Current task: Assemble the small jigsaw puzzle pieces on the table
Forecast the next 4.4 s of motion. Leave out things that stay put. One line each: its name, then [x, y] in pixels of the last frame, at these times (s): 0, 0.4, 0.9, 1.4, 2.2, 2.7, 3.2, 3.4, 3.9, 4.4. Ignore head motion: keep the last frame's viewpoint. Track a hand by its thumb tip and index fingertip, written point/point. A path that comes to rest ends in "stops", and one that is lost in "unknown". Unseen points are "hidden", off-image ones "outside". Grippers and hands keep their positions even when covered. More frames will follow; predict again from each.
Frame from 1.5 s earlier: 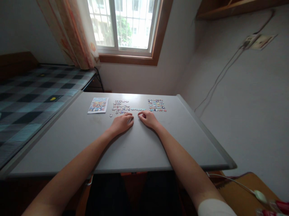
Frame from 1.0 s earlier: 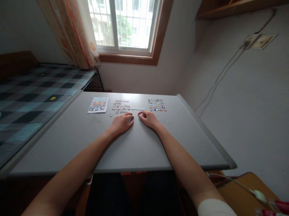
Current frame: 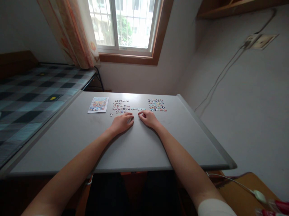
right hand: [140, 115]/[138, 115] [140, 115]/[138, 115] [140, 116]/[138, 115] [140, 115]/[138, 115] [136, 117]/[137, 110] [136, 116]/[137, 110] [135, 112]/[136, 107] [135, 112]/[136, 107] [138, 112]/[137, 111] [138, 114]/[137, 111]

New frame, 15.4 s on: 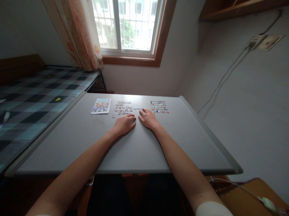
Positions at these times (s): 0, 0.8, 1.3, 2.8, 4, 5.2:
left hand: [135, 123]/[137, 120] [136, 123]/[137, 119] [135, 123]/[137, 119] [114, 102]/[116, 100] [118, 104]/[121, 104] [112, 104]/[117, 102]

